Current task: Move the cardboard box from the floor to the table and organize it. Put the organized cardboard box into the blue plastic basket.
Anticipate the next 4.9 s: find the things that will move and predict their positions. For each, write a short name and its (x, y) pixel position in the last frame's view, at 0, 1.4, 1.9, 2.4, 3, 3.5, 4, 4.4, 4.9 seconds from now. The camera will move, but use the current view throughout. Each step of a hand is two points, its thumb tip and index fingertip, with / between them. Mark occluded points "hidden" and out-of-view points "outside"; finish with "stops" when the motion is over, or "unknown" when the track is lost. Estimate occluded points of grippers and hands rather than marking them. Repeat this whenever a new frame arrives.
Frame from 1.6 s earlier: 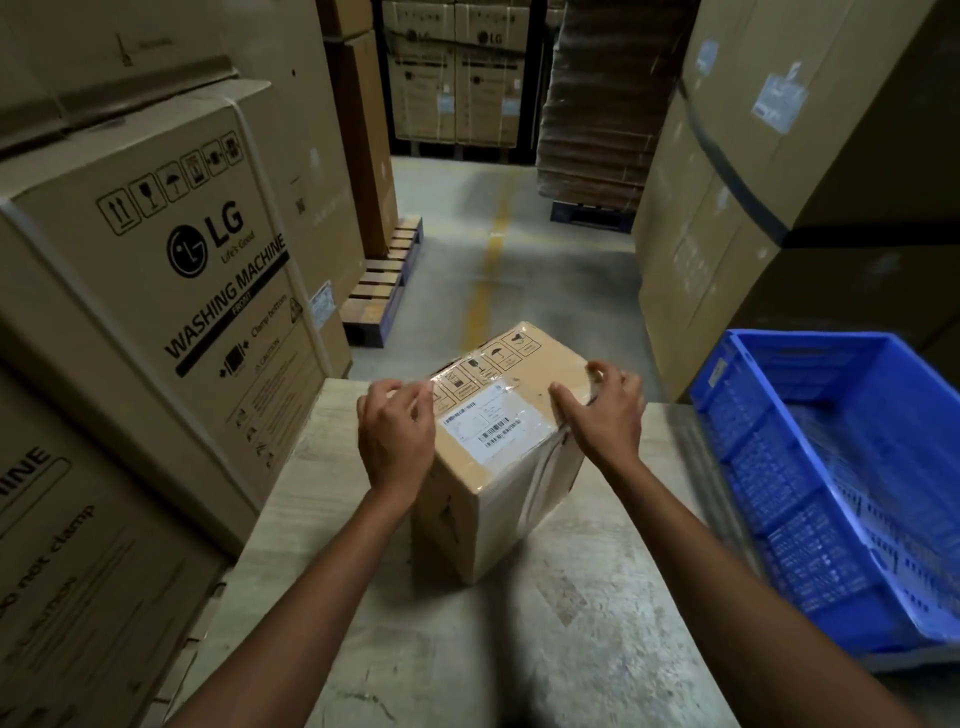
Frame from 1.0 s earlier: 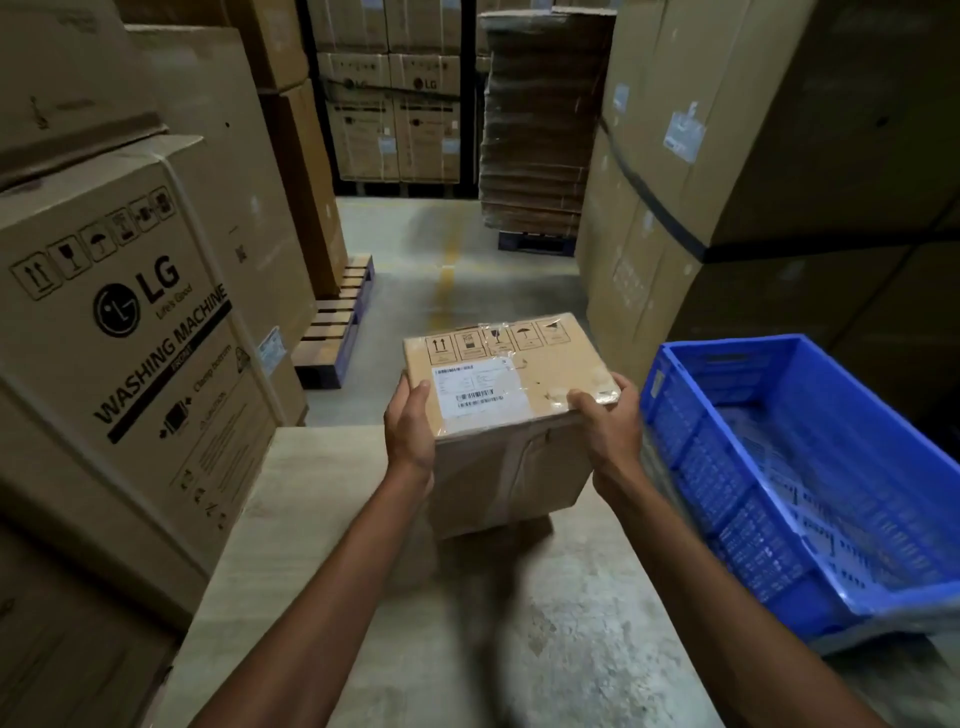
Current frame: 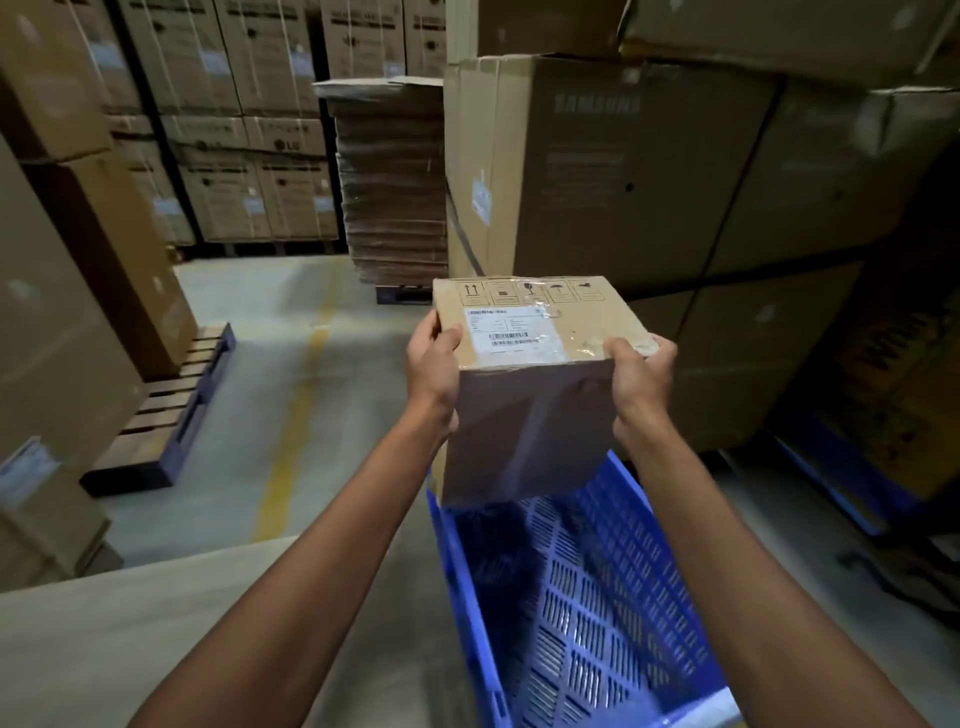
cardboard box with white label: (533, 384) (519, 448) stops
left hand: (458, 337)/(465, 316) (500, 437)/(487, 412) (580, 550)/(573, 483) outside outside outside outside outside outside
right hand: (609, 341)/(637, 334) (541, 431)/(555, 403) (613, 564)/(656, 531) outside unknown

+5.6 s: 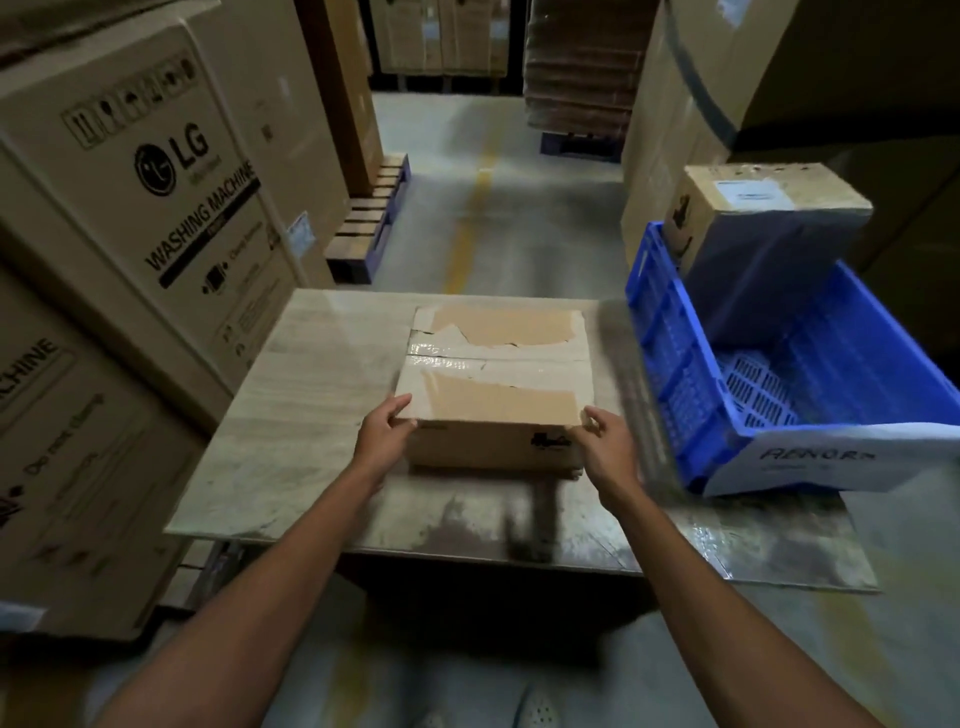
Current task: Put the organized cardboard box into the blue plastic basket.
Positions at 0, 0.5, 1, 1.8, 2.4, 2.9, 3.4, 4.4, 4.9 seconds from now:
torn PICO cardboard box: (495, 387) (457, 346) (455, 334) (460, 337) (460, 337) (460, 337) (460, 337) (462, 289) (456, 315)
left hand: (412, 428)/(407, 400) (389, 386)/(379, 358) (423, 383)/(416, 356) (439, 325)/(437, 303) (489, 323)/(490, 299) (501, 342)/(506, 329) (484, 356)/(489, 337) (355, 242)/(379, 259) (342, 300)/(365, 322)
right hand: (562, 429)/(577, 414) (527, 402)/(533, 383) (441, 384)/(462, 359) (438, 337)/(459, 317) (487, 325)/(508, 299) (512, 349)/(524, 324) (508, 374)/(512, 339) (534, 285)/(550, 277) (541, 339)/(550, 337)

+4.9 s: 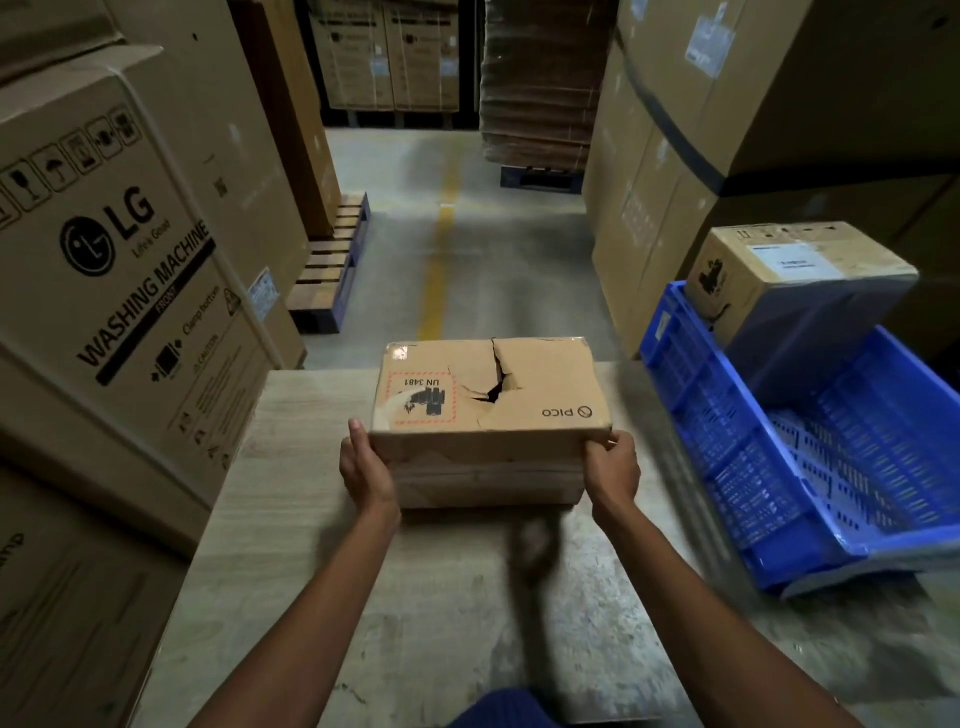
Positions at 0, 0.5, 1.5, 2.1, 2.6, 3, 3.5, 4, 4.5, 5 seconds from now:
torn PICO cardboard box: (490, 420) (492, 418) (500, 425) (500, 425) (503, 428) (502, 415) (497, 421) (496, 441) stops
left hand: (353, 418)/(379, 435) (444, 432)/(435, 404) (483, 409)/(478, 409) (476, 386)/(457, 344) (483, 423)/(425, 352) (461, 373)/(416, 335) (420, 405)/(411, 408) (430, 474)/(422, 458) (464, 454)/(462, 439) (473, 429)/(469, 394)
right hand: (592, 441)/(600, 436) (480, 427)/(481, 413) (507, 404)/(527, 372) (521, 381)/(527, 355) (518, 426)/(570, 355) (541, 379)/(603, 329) (570, 403)/(600, 410) (566, 464)/(586, 456) (506, 455)/(520, 444) (497, 438)/(517, 401)

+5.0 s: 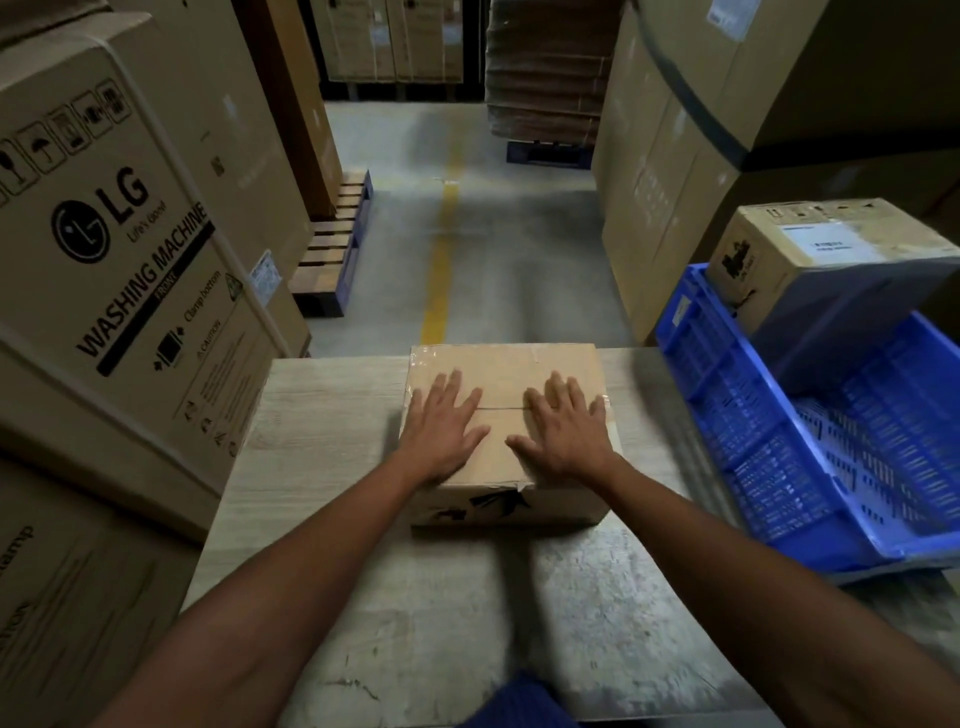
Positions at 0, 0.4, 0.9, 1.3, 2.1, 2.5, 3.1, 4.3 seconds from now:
left hand: (485, 423)/(480, 386) (498, 403)/(476, 357) (456, 386)/(428, 359) (426, 372)/(412, 380) (415, 389)/(394, 394) (420, 426)/(389, 404) (488, 422)/(471, 424) (447, 379)/(401, 359)
right hand: (510, 432)/(530, 392) (507, 412)/(534, 370) (537, 402)/(560, 371) (564, 384)/(601, 355) (610, 389)/(631, 398) (610, 420)/(632, 416) (513, 437)/(537, 429) (549, 380)/(610, 328)

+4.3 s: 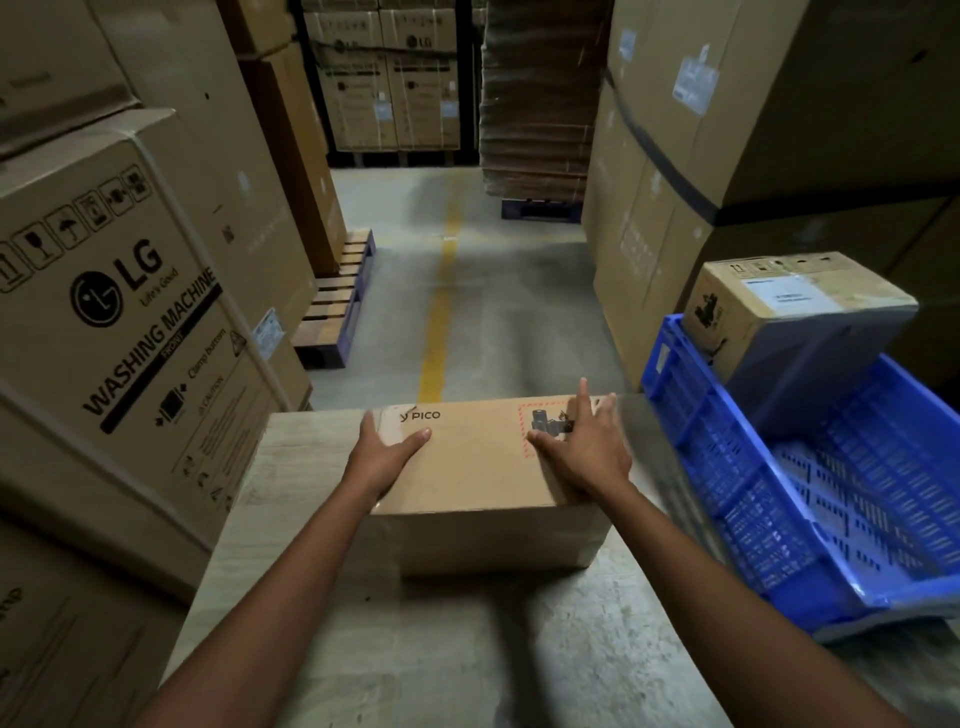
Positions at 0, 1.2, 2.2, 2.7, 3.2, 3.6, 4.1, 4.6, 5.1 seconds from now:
torn PICO cardboard box: (495, 480) (488, 498) (491, 498) (489, 500) (503, 463) (449, 466) (483, 469) (489, 464) (491, 462)
left hand: (431, 432)/(389, 413) (412, 539)/(410, 519) (453, 511)/(426, 467) (449, 499)/(416, 463) (446, 495)/(420, 475) (379, 408)/(413, 410) (431, 428)/(444, 413) (463, 451)/(468, 428) (488, 437)/(486, 399)
right hand: (529, 431)/(586, 380) (549, 525)/(573, 513) (507, 511)/(513, 473) (531, 494)/(588, 468) (535, 435)/(562, 397) (461, 433)/(475, 419) (514, 441)/(539, 404) (506, 476)/(508, 462) (496, 448)/(499, 422)

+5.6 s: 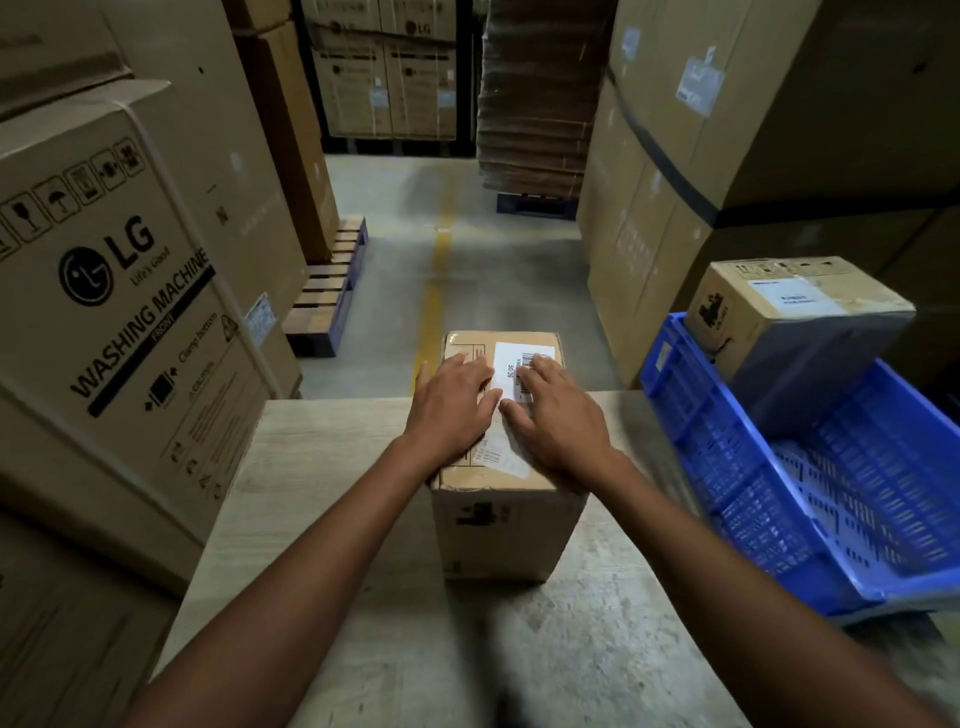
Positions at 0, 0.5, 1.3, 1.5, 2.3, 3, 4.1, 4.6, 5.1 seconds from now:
torn PICO cardboard box: (507, 453) (507, 458) (499, 495) (504, 508) (503, 503) (510, 466) (505, 469) (511, 469) (508, 440)
left hand: (496, 387)/(491, 369) (469, 374)/(448, 395) (406, 455)/(456, 465) (448, 492)/(475, 503) (454, 430)/(476, 443) (444, 443)/(459, 445) (504, 455)/(505, 419) (507, 429)/(500, 399) (436, 396)/(440, 392)
right hand: (504, 396)/(522, 365) (556, 385)/(553, 406) (594, 455)/(548, 475) (576, 469)/(542, 494) (579, 433)/(529, 447) (595, 442)/(543, 444) (518, 465)/(525, 451) (509, 398)/(525, 388) (563, 373)/(600, 371)

